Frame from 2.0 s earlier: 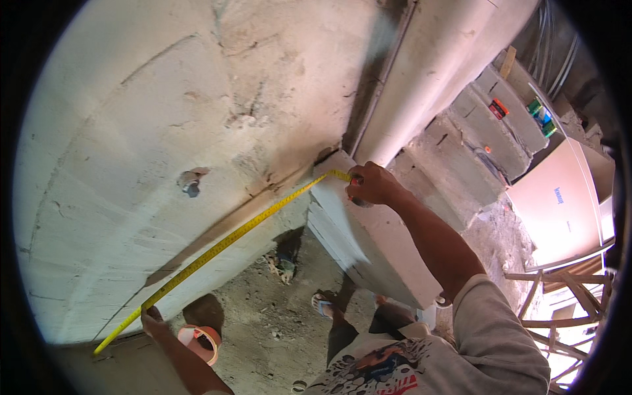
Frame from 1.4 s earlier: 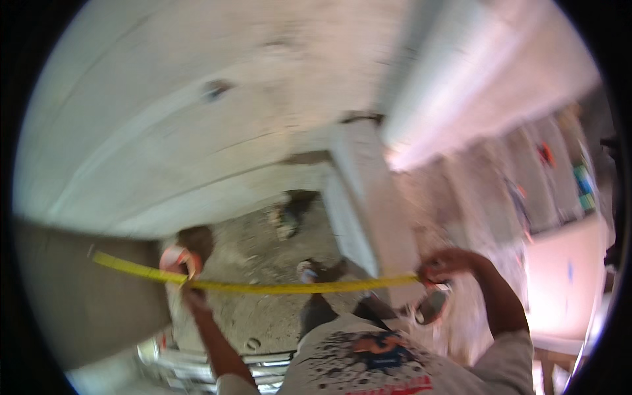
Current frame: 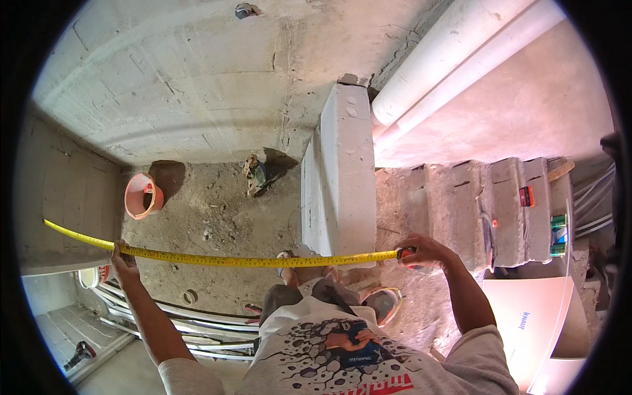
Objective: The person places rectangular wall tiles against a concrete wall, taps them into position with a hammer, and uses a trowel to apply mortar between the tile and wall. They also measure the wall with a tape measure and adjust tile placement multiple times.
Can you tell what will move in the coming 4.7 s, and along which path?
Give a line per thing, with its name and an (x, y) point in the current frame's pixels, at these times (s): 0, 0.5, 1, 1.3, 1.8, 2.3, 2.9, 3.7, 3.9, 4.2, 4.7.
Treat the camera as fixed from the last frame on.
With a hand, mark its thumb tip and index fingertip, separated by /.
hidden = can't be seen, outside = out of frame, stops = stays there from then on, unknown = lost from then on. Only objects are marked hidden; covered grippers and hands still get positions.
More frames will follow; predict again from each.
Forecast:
red and black tape measure with yellow blade: (407, 256) (407, 255) (407, 257) (407, 256) (401, 285) (419, 283) (412, 268) (440, 245) stops
claw hammer: hidden hidden hidden hidden (366, 244) (366, 244) (366, 244) (362, 243) (358, 244) (370, 249) (349, 317)
left hand: (114, 244)/(117, 242) (124, 241)/(127, 238) (134, 243)/(137, 238) (135, 241)/(139, 236) (218, 261)/(227, 254) (377, 255)/(369, 239) (288, 211)/(261, 197) (314, 192)/(293, 172) (322, 192)/(305, 168) (347, 208)/(336, 182) (369, 233)/(372, 216)
right hand: (404, 265)/(397, 251) (402, 266)/(396, 251) (401, 266)/(396, 250) (402, 267)/(397, 251) (391, 297)/(383, 275) (402, 293)/(395, 265) (405, 264)/(413, 264) (370, 259)/(372, 255) (363, 261)/(365, 256) (368, 263)/(371, 262) (339, 344)/(345, 343)

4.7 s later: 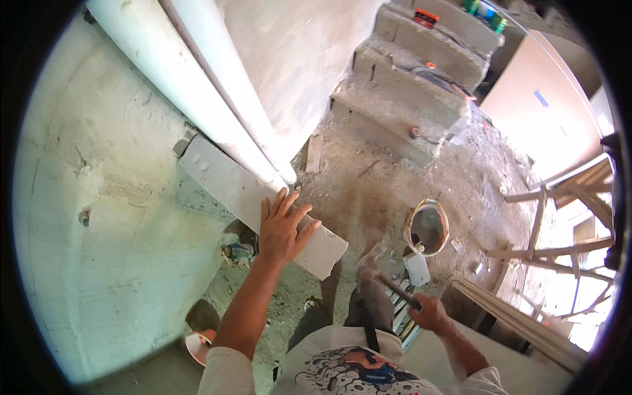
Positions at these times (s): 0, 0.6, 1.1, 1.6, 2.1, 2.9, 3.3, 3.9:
claw hammer: (392, 286) (314, 335) (324, 322) (323, 329) (324, 316) (316, 311) (324, 299) (342, 321)
left hand: (316, 224)/(306, 208) (319, 217)/(308, 204) (319, 217)/(308, 203) (319, 217)/(308, 203) (318, 218)/(307, 203) (319, 218)/(308, 203) (319, 218)/(308, 204) (312, 212)/(304, 199)
right hand: (411, 309)/(416, 303) (343, 353)/(353, 344) (348, 343)/(361, 334) (349, 350)/(360, 341) (349, 339)/(360, 331) (341, 328)/(352, 321) (340, 316)/(350, 310) (366, 346)/(368, 342)

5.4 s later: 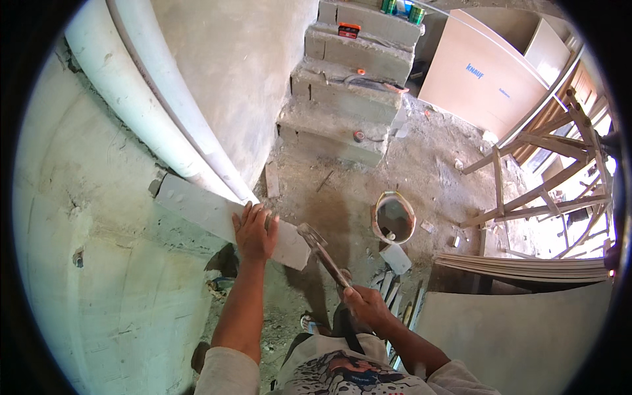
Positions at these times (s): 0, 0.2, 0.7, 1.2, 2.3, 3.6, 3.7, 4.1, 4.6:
red and black tape measure with yellow blade: (358, 135) (358, 135) (358, 135) (357, 133) (269, 276) (297, 362) (294, 361) (319, 222) (310, 231)
claw hammer: (329, 263) (357, 248) (342, 210) (314, 207) hidden hidden hidden hidden hidden
left hand: (276, 219)/(267, 212) (275, 221)/(266, 212) (248, 235)/(221, 228) (253, 237)/(223, 241) (256, 315)/(250, 314) outside outside (254, 384)/(250, 376) (252, 388)/(250, 383)
right hand: (348, 290)/(350, 301) (369, 277)/(373, 284) (334, 233)/(341, 233) (357, 147)/(367, 135) (301, 263)/(272, 256) (365, 131)/(354, 140) (364, 132)/(353, 141) (322, 219)/(305, 219) (319, 236)/(297, 231)

